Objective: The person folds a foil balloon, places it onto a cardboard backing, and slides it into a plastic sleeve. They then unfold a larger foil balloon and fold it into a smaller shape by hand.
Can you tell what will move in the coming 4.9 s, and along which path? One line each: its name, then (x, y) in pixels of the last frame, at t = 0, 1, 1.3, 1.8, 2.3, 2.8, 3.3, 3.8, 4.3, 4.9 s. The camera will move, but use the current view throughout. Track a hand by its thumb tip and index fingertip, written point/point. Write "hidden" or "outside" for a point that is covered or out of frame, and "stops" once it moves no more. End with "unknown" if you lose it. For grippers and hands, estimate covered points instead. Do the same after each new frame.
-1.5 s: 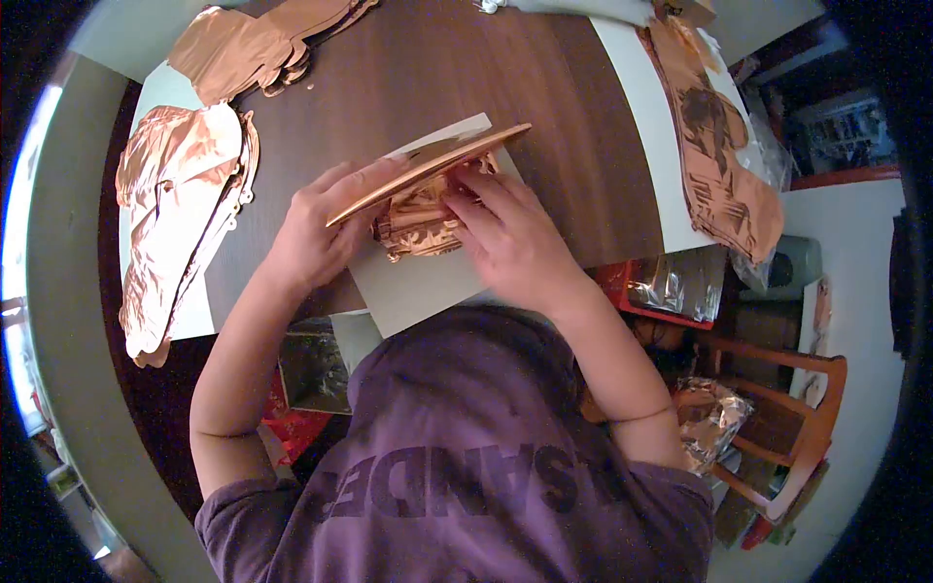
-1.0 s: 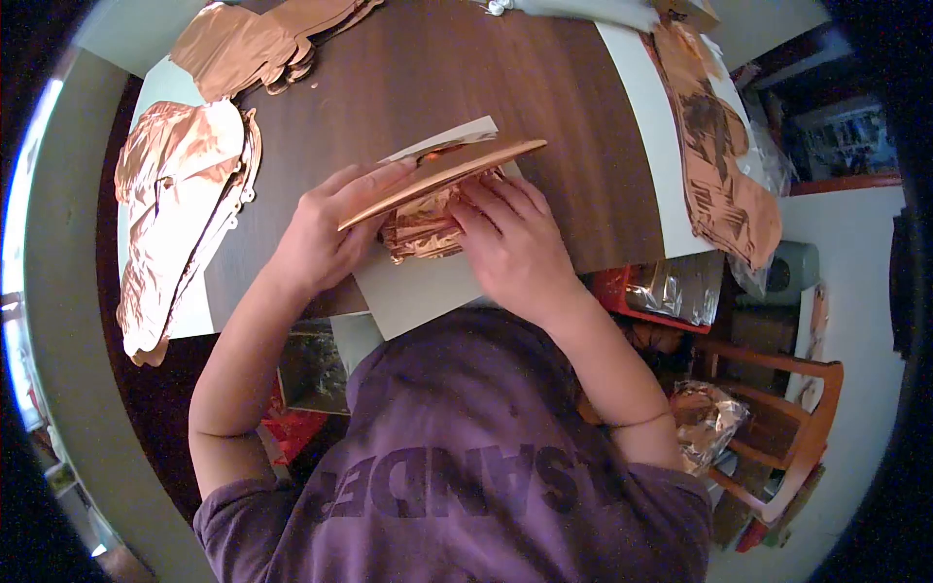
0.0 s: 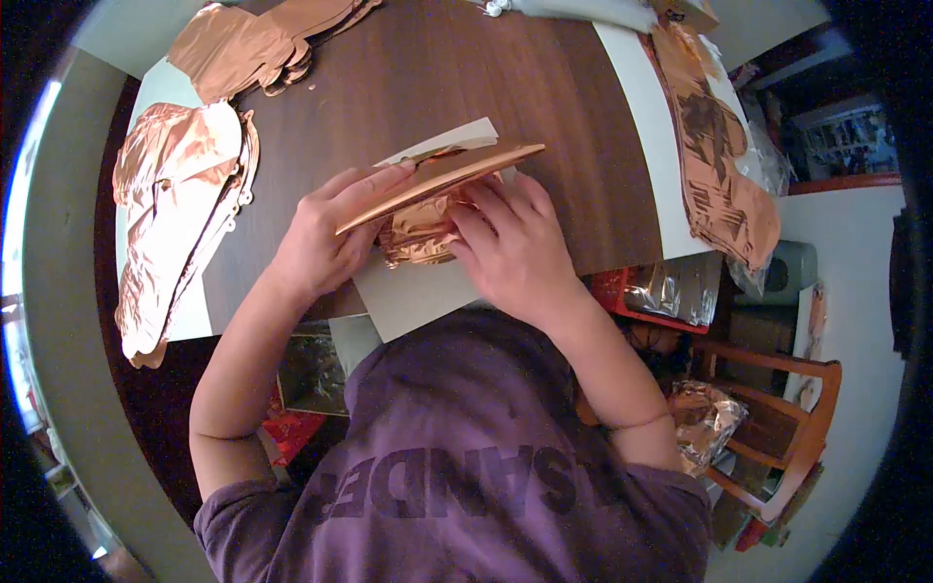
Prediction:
folded rose-gold foil balloon: (433, 201) (434, 200) (437, 199) (439, 199) (449, 205) (430, 212) (420, 224) (426, 240) (430, 232) (438, 236)
cardboard backing card: (418, 290) (418, 290) (418, 290) (418, 290) (418, 290) (418, 290) (403, 243) (400, 252) (414, 243) (423, 241)
left hand: (367, 212)/(405, 166) (370, 215)/(406, 169) (372, 215)/(409, 168) (372, 217)/(408, 171) (394, 241)/(420, 196) (401, 322)/(392, 181) (425, 269)/(379, 170) (366, 214)/(351, 182) (441, 273)/(388, 196) (456, 307)/(391, 212)
right hand: (458, 244)/(456, 209) (453, 246)/(457, 206) (455, 237)/(470, 195) (459, 231)/(480, 190) (540, 213)/(540, 182) (451, 205)/(450, 135) (439, 228)/(448, 149) (444, 235)/(452, 153) (440, 237)/(450, 158) (459, 223)/(461, 149)

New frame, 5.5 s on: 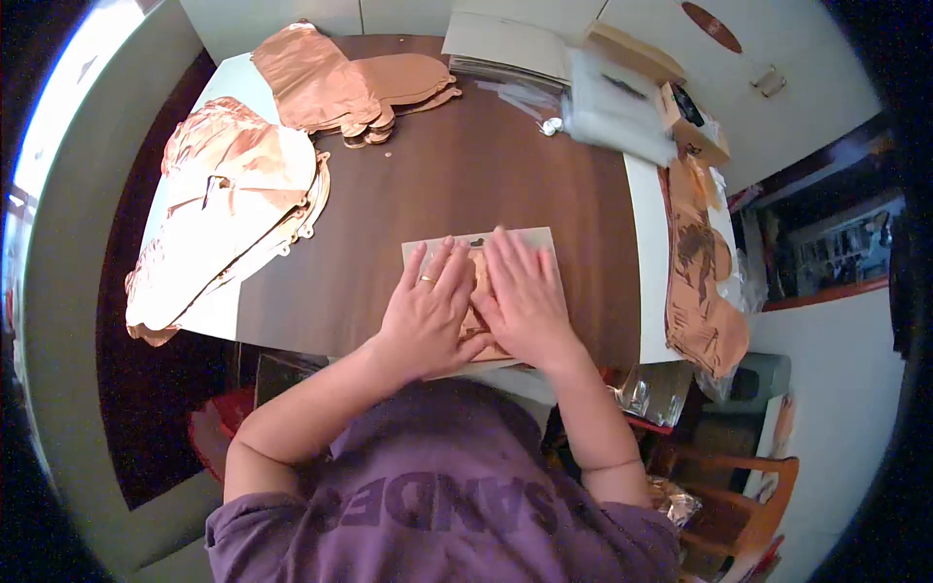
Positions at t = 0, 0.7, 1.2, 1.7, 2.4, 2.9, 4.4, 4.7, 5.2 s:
folded rose-gold foil balloon: (475, 303) (479, 302) (491, 309) (496, 325) (505, 341) (553, 324) (539, 395) (504, 403) (504, 410)
cardboard backing card: (478, 299) (479, 295) (487, 303) (501, 314) (509, 335) (563, 319) (538, 393) (500, 404) (500, 410)
clear plastic sleeve: (620, 102) (620, 102) (620, 102) (620, 102) (620, 102) (620, 102) (486, 252) (484, 259) (488, 260)
left hand: (486, 337)/(468, 262) (486, 337)/(457, 265) (485, 346)/(457, 271) (490, 361)/(459, 279) (496, 371)/(468, 294) (531, 220)/(536, 179) (477, 315)/(475, 290) (469, 297)/(468, 276) (471, 293)/(468, 284)
right hand: (477, 295)/(497, 238) (490, 292)/(504, 232) (544, 293)/(555, 267) (509, 365)/(484, 374) (504, 376)/(489, 375) (568, 365)/(559, 351) (566, 417)/(555, 395) (537, 419)/(526, 414) (538, 420)/(524, 410)

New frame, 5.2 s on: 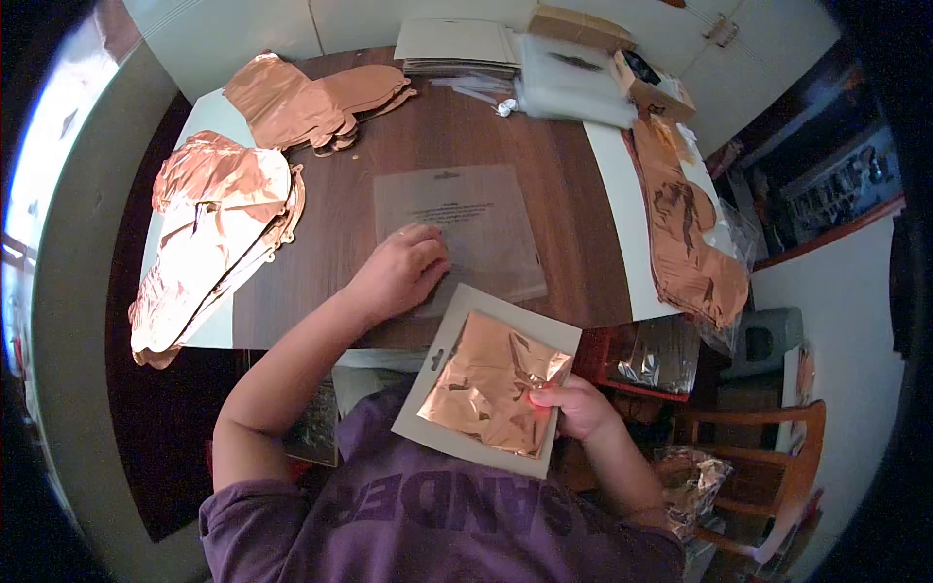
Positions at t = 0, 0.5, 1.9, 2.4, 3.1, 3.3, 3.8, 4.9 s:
folded rose-gold foil balloon: (496, 383) (497, 355) (459, 348) (461, 411) (467, 386) (440, 339) (454, 298) (452, 283)
cardboard backing card: (488, 380) (491, 354) (459, 341) (462, 402) (466, 372) (432, 333) (445, 294) (446, 277)
clear plastic sleeve: (456, 236) (449, 232) (424, 230) (454, 290) (467, 362) (431, 330) (445, 295) (445, 279)
left hand: (444, 268)/(440, 261) (434, 285)/(431, 273) (391, 317)/(392, 277) (415, 373)/(426, 321) (369, 422)/(386, 394) (408, 413)/(371, 348) (413, 373)/(383, 307) (433, 345)/(443, 291)
right hand: (531, 389)/(518, 382) (537, 371)/(521, 356) (470, 390)/(458, 384) (574, 337)/(534, 320) (535, 413)/(521, 412) (520, 383)/(526, 342) (512, 358)/(530, 318) (477, 364)/(480, 376)

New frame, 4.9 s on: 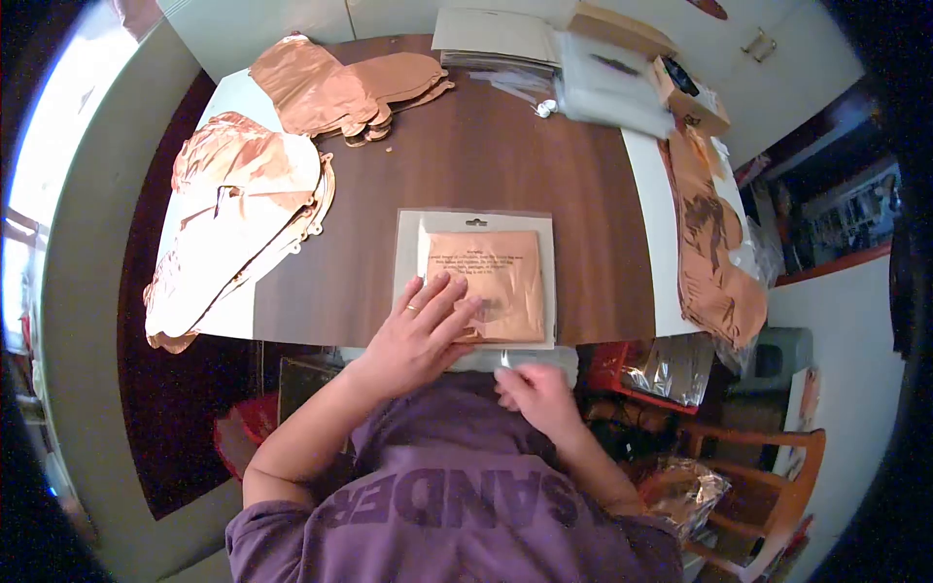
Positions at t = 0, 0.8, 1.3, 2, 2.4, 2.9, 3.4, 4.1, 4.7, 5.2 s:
folded rose-gold foil balloon: (484, 287) (500, 285) (500, 288) (492, 287) (495, 302) (497, 299) (499, 307) (494, 293) (475, 277) (466, 265)
cardboard backing card: (478, 281) (491, 279) (493, 282) (484, 283) (485, 299) (488, 296) (492, 303) (484, 287) (466, 270) (458, 259)
clear plastic sleeve: (477, 283) (491, 279) (493, 282) (484, 283) (485, 300) (488, 296) (492, 307) (484, 289) (466, 273) (458, 262)
left hand: (461, 349)/(477, 297) (466, 341)/(463, 273) (471, 346)/(483, 287) (472, 318)/(464, 250) (507, 280)/(492, 226) (462, 267)/(452, 226) (470, 233)/(466, 236) (470, 361)/(484, 315) (440, 339)/(454, 305) (472, 339)/(487, 294)
right hand: (502, 370)/(503, 381) (532, 352)/(551, 339) (499, 356)/(487, 368) (503, 352)/(484, 361) (500, 358)/(485, 366) (503, 358)/(495, 359) (512, 368)/(504, 367) (524, 350)/(499, 360) (544, 352)/(539, 376) (523, 98)/(527, 102)

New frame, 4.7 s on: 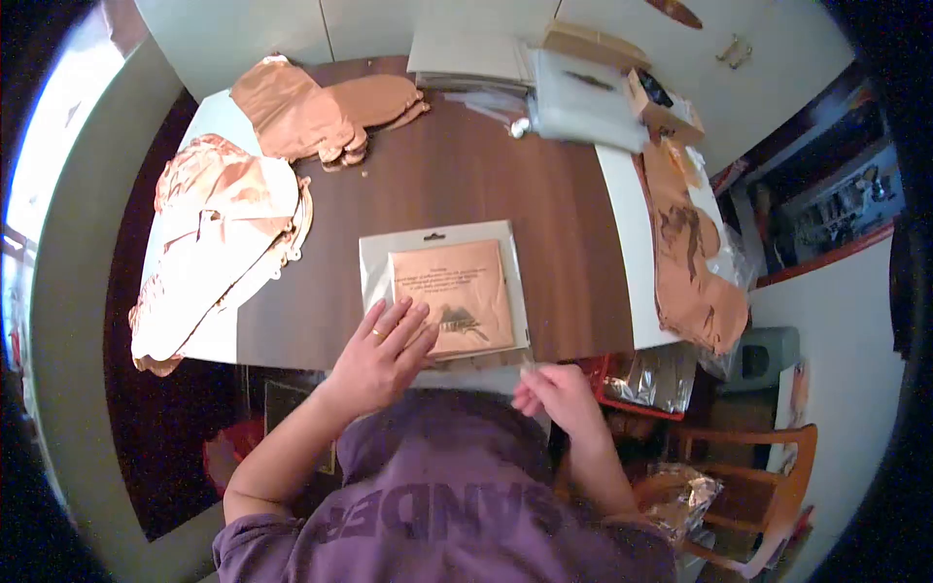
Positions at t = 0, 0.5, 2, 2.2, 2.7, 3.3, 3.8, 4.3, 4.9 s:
folded rose-gold foil balloon: (450, 299) (441, 287) (437, 293) (440, 294) (439, 292) (443, 294) (446, 311) (452, 333) (454, 328)
cardboard backing card: (442, 293) (433, 282) (430, 288) (431, 288) (430, 288) (435, 292) (440, 308) (446, 330) (448, 327)
clear plastic sleeve: (442, 296) (434, 285) (430, 291) (431, 291) (430, 291) (435, 295) (440, 309) (446, 331) (448, 329)
left hand: (419, 361)/(431, 327) (450, 360)/(462, 316) (450, 355)/(446, 340) (449, 357)/(447, 343) (448, 357)/(447, 343) (447, 357)/(449, 342) (420, 365)/(426, 323) (423, 381)/(434, 342) (424, 367)/(442, 336)
right hand: (522, 369)/(518, 393) (496, 118)/(501, 122) (514, 351)/(497, 317) (519, 342)/(500, 316) (513, 332)/(502, 301) (510, 369)/(511, 340) (495, 366)/(494, 347) (480, 392)/(472, 375) (477, 385)/(470, 368)

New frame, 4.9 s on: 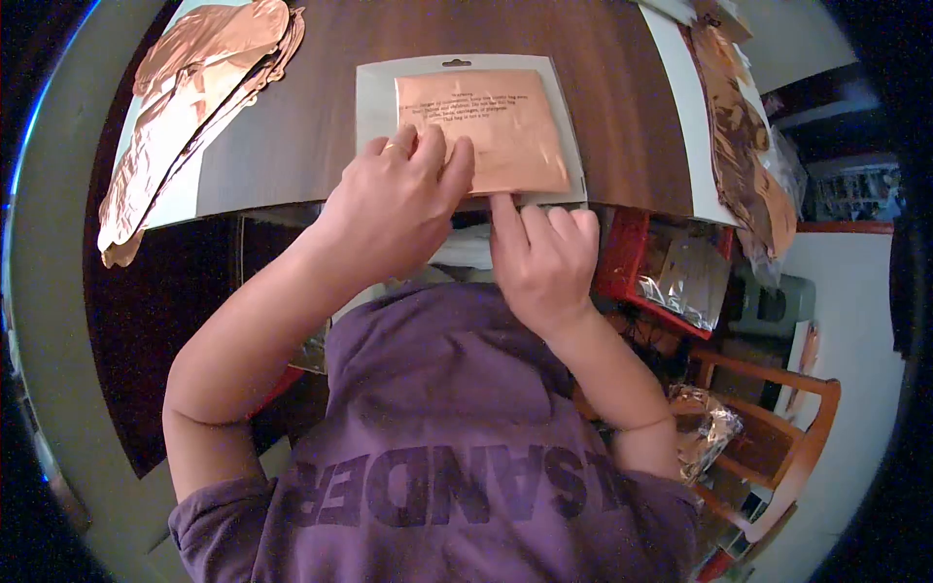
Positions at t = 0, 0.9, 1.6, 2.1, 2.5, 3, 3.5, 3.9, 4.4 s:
folded rose-gold foil balloon: (478, 134) (516, 71) (482, 95) (463, 113) stops
cardboard backing card: (469, 133) (601, 144) (514, 69) (452, 111) stops
clear plastic sleeve: (469, 136) (601, 147) (445, 139) (453, 115) stops
left hand: (434, 190)/(461, 140) (436, 79)/(443, 64) (420, 98)/(430, 82) (447, 200)/(455, 131) (426, 201)/(446, 134) (425, 192)/(444, 132) (424, 198)/(435, 135) (422, 200)/(436, 138) (435, 183)/(459, 130)
right hand: (506, 222)/(498, 194) (472, 150)/(472, 128) (476, 169)/(470, 138) (539, 238)/(540, 205) (545, 222)/(539, 197) (589, 146)/(572, 120) (561, 132)/(541, 124) (577, 124)/(560, 116) (528, 255)/(518, 216)

